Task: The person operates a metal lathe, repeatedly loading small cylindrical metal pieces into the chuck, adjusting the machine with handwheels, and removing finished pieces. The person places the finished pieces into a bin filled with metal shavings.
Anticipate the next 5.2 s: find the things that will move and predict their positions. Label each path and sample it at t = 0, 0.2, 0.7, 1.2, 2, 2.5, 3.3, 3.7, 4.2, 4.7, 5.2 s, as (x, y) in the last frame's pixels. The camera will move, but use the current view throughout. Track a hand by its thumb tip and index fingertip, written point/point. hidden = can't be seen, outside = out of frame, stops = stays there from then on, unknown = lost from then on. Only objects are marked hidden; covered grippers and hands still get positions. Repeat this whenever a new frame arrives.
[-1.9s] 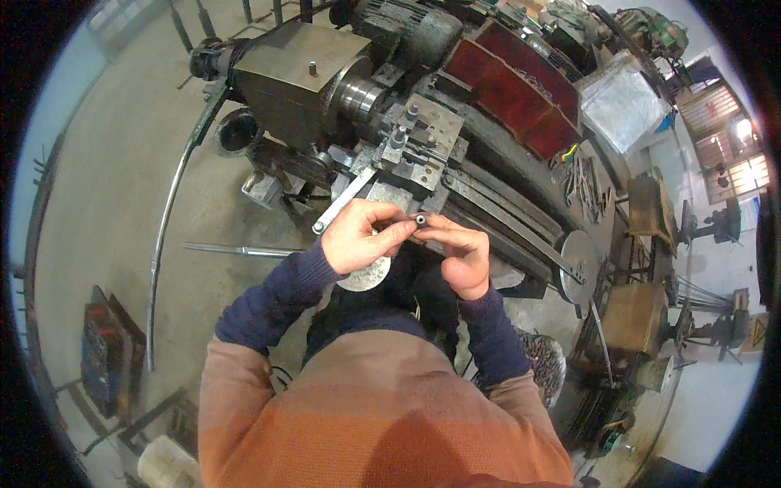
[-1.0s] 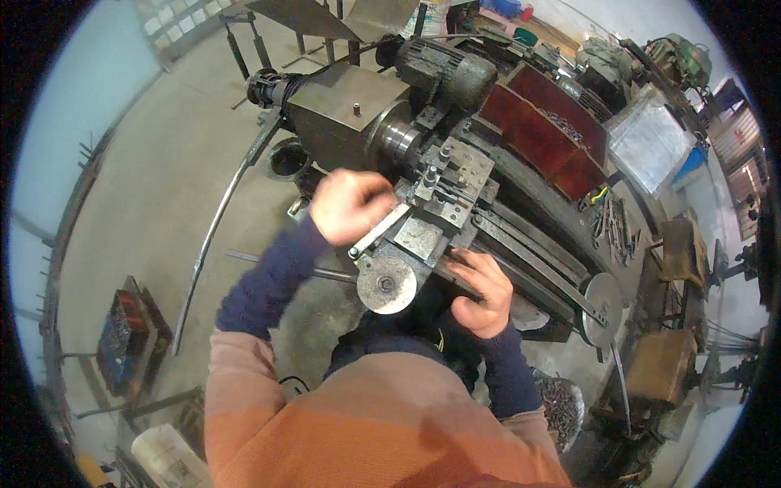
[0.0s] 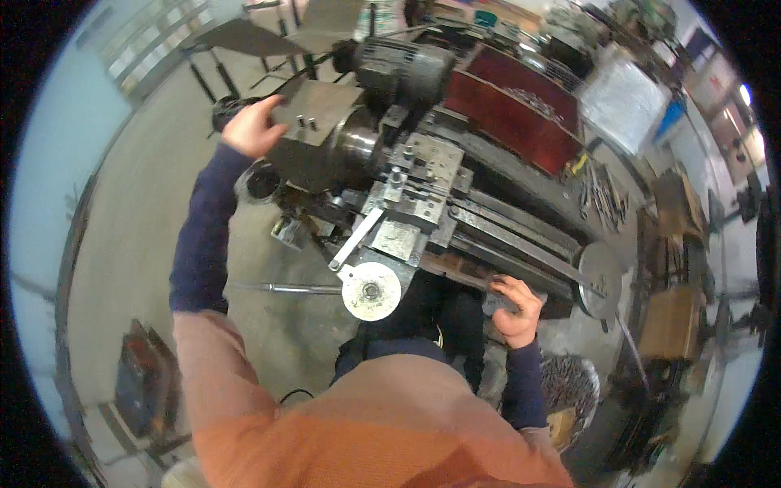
small cylindrical metal piece: hidden hidden hidden hidden (491, 271) (459, 268) (452, 270) (417, 235) (397, 187) (383, 156) (381, 157)
long curved metal lever: (204, 239) (204, 239) (204, 239) (204, 239) (204, 239) (204, 239) (204, 239) (204, 239) (204, 239) (199, 229) (165, 213)
left hand: (282, 128)/(280, 102) (266, 197)/(265, 172) (284, 223)/(286, 206) (283, 227)/(287, 211) (443, 264)/(448, 264) (459, 276)/(451, 274) (445, 277)/(451, 269) (379, 235)/(388, 217) (190, 281)/(185, 268) (203, 279)/(195, 274) (159, 240)/(156, 235)
right hand: (498, 311)/(499, 285) (524, 336)/(530, 315) (555, 425)/(561, 424) (543, 426)/(549, 426) (494, 313)/(485, 281) (465, 310)/(461, 280) (464, 310)/(448, 283) (443, 268)/(426, 244) (389, 156)/(392, 152) (392, 158)/(387, 154) (385, 154)/(388, 151)

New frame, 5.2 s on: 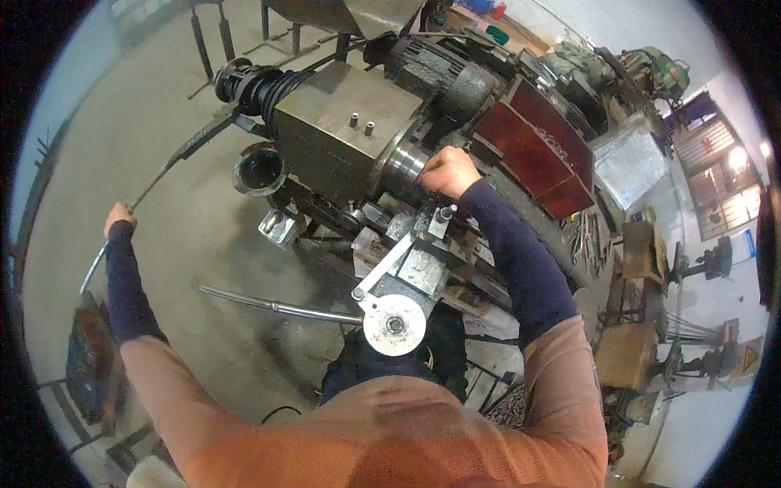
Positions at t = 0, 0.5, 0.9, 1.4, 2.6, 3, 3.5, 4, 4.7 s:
long curved metal lever: (146, 192) (164, 221) stops
chrome lever with pale disc: (299, 311) (299, 311) (299, 311) (305, 313) (315, 307) (342, 275) (349, 276) (334, 275) (330, 274)
metal lever with gray disc: (592, 360) (592, 360) (589, 352) (588, 368) (576, 365) (573, 368) (574, 368) (587, 356) (592, 360)
lathe carriage with tool post: (442, 238) (442, 238) (442, 238) (452, 223) (458, 224) (468, 210) (472, 209) (464, 207) (461, 205)
left hand: (129, 215)/(126, 207) (264, 223)/(261, 216) (241, 221)/(239, 209) (196, 282)/(201, 275) (215, 253)/(217, 254) (264, 195)/(265, 198) (261, 195)/(260, 198) (260, 195)/(260, 196) (272, 226)/(259, 224)
right hand: (425, 179)/(426, 175) (552, 264)/(548, 246) (583, 352)/(590, 343) (576, 388)/(580, 391) (571, 393)/(577, 395) (566, 396)/(569, 400) (568, 395)/(572, 399) (591, 374)/(599, 373) (550, 362)/(555, 352)

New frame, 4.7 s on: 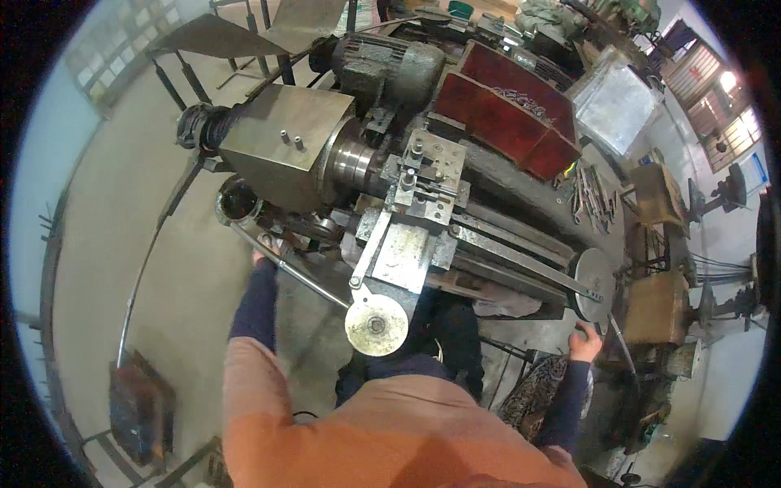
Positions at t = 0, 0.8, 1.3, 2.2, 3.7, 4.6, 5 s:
small cylindrical metal piece: hidden hidden (402, 181) (418, 266) (397, 173) hidden hidden
long curved metal lever: (149, 250) (161, 244) (200, 249) (193, 286) (189, 266) (164, 256) (164, 256)
left hand: (284, 240)/(272, 240) (160, 257)/(150, 255) (220, 283)/(204, 275) (402, 260)/(420, 273) (195, 291)/(186, 289) (273, 242)/(268, 237) (255, 239)/(250, 231)
right hand: (575, 340)/(581, 329) (390, 180)/(387, 172) (409, 196)/(396, 176) (438, 306)/(419, 277) (404, 182)/(396, 171) (554, 279)/(554, 254) (618, 340)/(627, 329)

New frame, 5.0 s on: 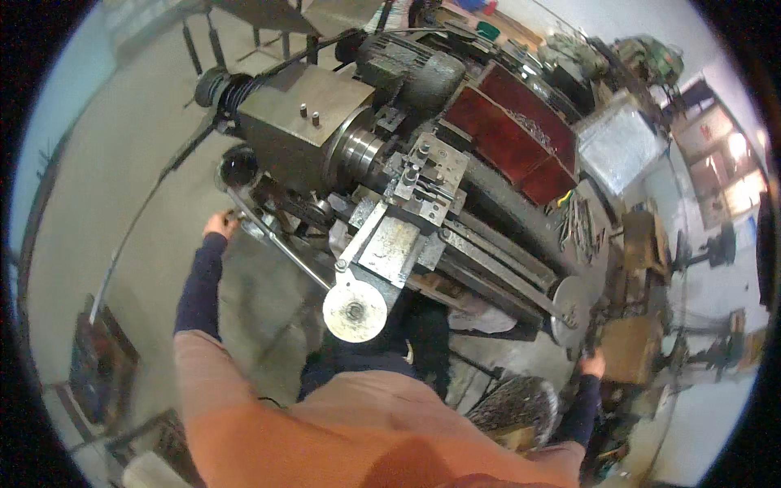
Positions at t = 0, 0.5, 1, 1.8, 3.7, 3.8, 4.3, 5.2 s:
small cylindrical metal piece: hidden hidden hidden hidden hidden hidden (398, 166) (380, 239)
long curved metal lever: (140, 210) (140, 210) (140, 210) (140, 210) (140, 210) (140, 210) (157, 186) (174, 231)
chrome lever with pale disc: (290, 254) (301, 260) (305, 261) (305, 261) (290, 253) stops
metal lever with gray disc: (583, 348) (576, 365) (566, 368) (581, 357) (589, 354) stops
left hand: (234, 218)/(230, 209) (255, 195)/(252, 198) (256, 197)/(253, 198) (254, 196)/(251, 195) (266, 226)/(258, 218) (271, 228)/(266, 215) (166, 183)/(161, 179) (319, 229)/(320, 237)
right hand: (583, 360)/(593, 351) (569, 390)/(574, 393) (554, 400)/(560, 406) (581, 379)/(584, 382) (543, 353)/(547, 339) (550, 351)/(555, 335) (402, 177)/(399, 162) (398, 278)/(389, 250)

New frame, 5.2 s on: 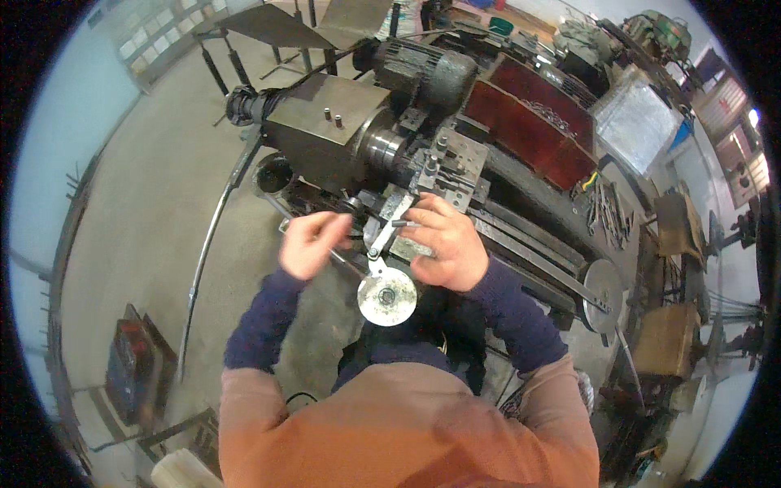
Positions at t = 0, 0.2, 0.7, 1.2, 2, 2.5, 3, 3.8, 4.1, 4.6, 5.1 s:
small cylindrical metal piece: (400, 223) (423, 231) (434, 236) hidden hidden hidden hidden hidden hidden hidden hidden
small cylindrical metal piece: (338, 121) (338, 121) (338, 121) (338, 121) (332, 123) (439, 252) (433, 268) (428, 269) (425, 269) (413, 205) (405, 163)
left hand: (345, 221)/(347, 229) (417, 225)/(420, 243) (423, 228)/(434, 250) (419, 223)/(428, 239) (343, 122)/(333, 115) (437, 259)/(435, 247) (435, 277)/(434, 261) (431, 284)/(440, 271) (416, 279)/(428, 261) (191, 257)/(188, 243) (212, 270)/(199, 256)
right hand: (420, 260)/(409, 233) (438, 272)/(427, 246) (448, 273)/(438, 245) (477, 245)/(466, 217) (535, 240)/(538, 210) (468, 302)/(449, 272) (462, 310)/(448, 294) (459, 306)/(443, 287) (464, 295)/(446, 284) (414, 170)/(410, 160) (417, 173)/(410, 164)

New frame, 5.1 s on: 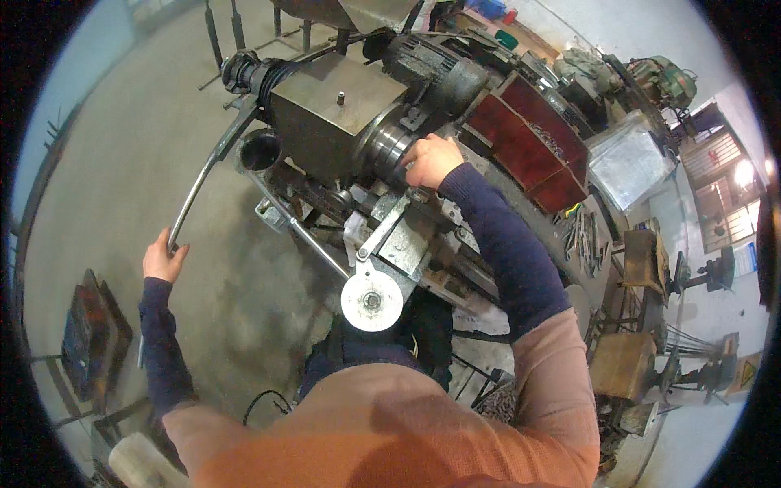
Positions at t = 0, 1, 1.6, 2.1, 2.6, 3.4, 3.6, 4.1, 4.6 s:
long curved metal lever: (192, 195) (180, 154) (155, 199) stops
chrome lever with pale disc: (311, 242) (311, 242) (311, 242) (311, 242) (317, 247) (318, 247) (317, 246) (317, 247) (332, 247)
metal lever with gray disc: (586, 358) (586, 358) (586, 358) (581, 360) (565, 370) (559, 371) (565, 365) (563, 373) (557, 374)
left hand: (183, 247)/(171, 229) (142, 194)/(139, 186) (248, 201)/(243, 200) (248, 193)/(244, 188) (270, 187)/(268, 186) (264, 182)/(261, 182) (261, 179)/(259, 180) (262, 186)/(261, 189) (269, 180)/(271, 184)
right hand: (419, 177)/(411, 166) (290, 359)/(328, 267) (530, 359)/(536, 332) (578, 379)/(590, 373) (551, 405)/(559, 405) (544, 403)/(551, 405) (558, 389)/(565, 392) (556, 418)/(559, 425) (537, 421)/(542, 429)

